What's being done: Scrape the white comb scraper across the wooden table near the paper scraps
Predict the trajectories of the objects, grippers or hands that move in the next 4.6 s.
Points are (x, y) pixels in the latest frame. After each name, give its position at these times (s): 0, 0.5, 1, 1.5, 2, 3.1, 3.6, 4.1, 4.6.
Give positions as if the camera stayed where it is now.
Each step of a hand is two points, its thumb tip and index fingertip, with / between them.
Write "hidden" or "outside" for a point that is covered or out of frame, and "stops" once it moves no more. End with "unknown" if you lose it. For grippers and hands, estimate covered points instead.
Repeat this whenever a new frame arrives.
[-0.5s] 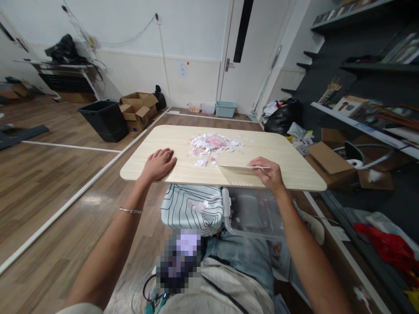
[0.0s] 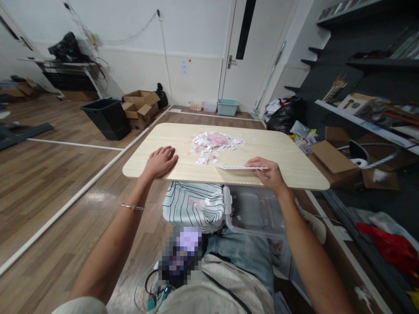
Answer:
white comb scraper: (242, 170) (241, 170) (250, 170) (252, 168) (251, 169) (261, 170) (262, 168) (265, 173) (264, 172)
right hand: (250, 169)/(246, 168) (249, 170)/(243, 168) (258, 168)/(256, 169) (258, 165)/(257, 168) (258, 169)/(254, 169) (271, 169)/(268, 169) (272, 167)/(271, 166) (273, 169)/(272, 170) (274, 169)/(274, 168)

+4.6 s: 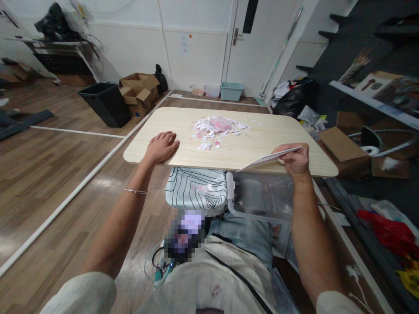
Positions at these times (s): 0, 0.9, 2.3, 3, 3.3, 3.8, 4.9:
white comb scraper: (270, 158) (267, 157) (260, 154) (257, 153) (253, 152) (251, 147) (253, 146)
left hand: (178, 141)/(178, 136) (178, 142)/(175, 135) (179, 141)/(175, 135) (179, 142)/(175, 135) (179, 141)/(175, 135) (179, 142)/(175, 134) (171, 262)/(170, 265)
right hand: (281, 155)/(282, 154) (274, 151)/(277, 153) (266, 153)/(270, 153) (261, 154)/(266, 150) (257, 153)/(260, 152) (256, 151)/(261, 153) (256, 150)/(261, 149)

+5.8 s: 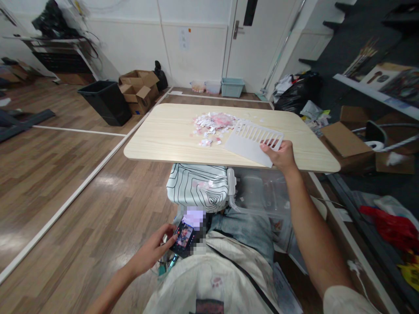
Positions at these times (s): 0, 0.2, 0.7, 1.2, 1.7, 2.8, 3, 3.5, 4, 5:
left hand: (178, 234)/(179, 233) (181, 230)/(180, 232) (187, 232)/(186, 228) (183, 228)/(185, 227) (181, 227)/(184, 230) (183, 220)/(180, 230) (182, 220)/(182, 230) (177, 224)/(183, 220) (180, 223)/(185, 227) (174, 235)/(181, 223)

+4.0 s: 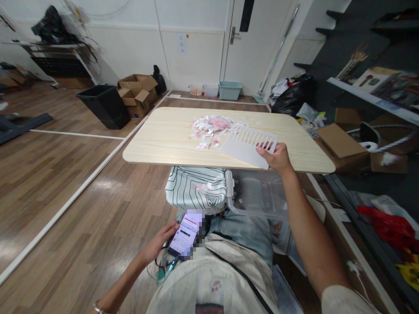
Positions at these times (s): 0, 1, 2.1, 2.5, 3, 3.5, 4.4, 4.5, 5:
left hand: (179, 227)/(184, 231) (173, 239)/(179, 226) (179, 235)/(178, 234) (185, 241)/(185, 233) (178, 231)/(182, 233) (178, 241)/(180, 235) (177, 231)/(180, 234) (177, 230)/(180, 234) (175, 227)/(182, 230)

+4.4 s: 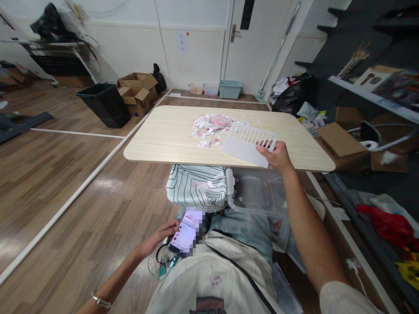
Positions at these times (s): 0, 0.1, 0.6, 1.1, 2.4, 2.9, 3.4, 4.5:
left hand: (178, 228)/(181, 231) (178, 228)/(181, 231) (176, 225)/(183, 228) (179, 225)/(182, 233) (179, 243)/(182, 232) (177, 238)/(181, 231) (176, 249)/(181, 231) (178, 247)/(185, 231)

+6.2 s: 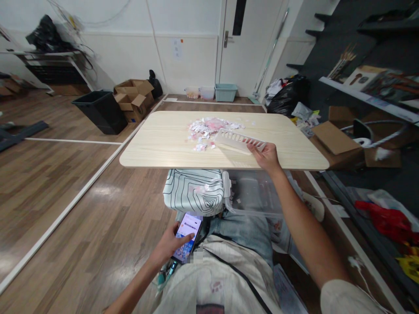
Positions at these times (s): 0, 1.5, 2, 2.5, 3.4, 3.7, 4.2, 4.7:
white comb scraper: (240, 144) (240, 143) (240, 142) (235, 153) (238, 150) (238, 153) (238, 155) (258, 151)
left hand: (193, 233)/(188, 230) (179, 225)/(183, 234) (181, 228)/(178, 239) (174, 228)/(181, 228) (173, 230)/(181, 227) (174, 233)/(180, 227) (172, 231)/(179, 228) (174, 232)/(180, 231)
right hand: (244, 144)/(243, 144) (246, 143)/(243, 142) (246, 143)/(244, 142) (242, 150)/(239, 152) (244, 148)/(241, 148) (245, 150)/(242, 151) (245, 154)/(243, 156) (264, 149)/(262, 148)

